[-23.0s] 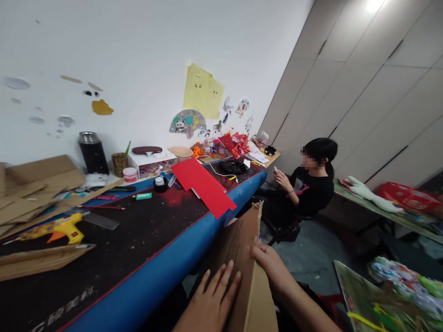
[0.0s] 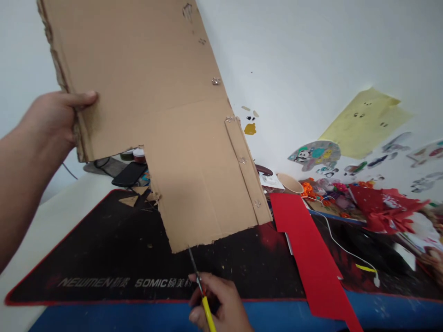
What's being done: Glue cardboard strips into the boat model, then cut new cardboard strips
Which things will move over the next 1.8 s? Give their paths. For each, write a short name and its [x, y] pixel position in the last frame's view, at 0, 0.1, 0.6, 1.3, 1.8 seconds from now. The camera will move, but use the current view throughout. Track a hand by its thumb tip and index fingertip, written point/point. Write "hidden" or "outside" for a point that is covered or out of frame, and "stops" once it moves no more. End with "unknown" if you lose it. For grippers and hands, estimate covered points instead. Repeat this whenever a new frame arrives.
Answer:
left hand: [105, 106]/[112, 95] [102, 103]/[108, 92] [99, 102]/[98, 92] stops
right hand: [185, 316]/[186, 279] [183, 316]/[185, 278] [184, 307]/[184, 275] [185, 301]/[187, 272] [185, 296]/[188, 272]

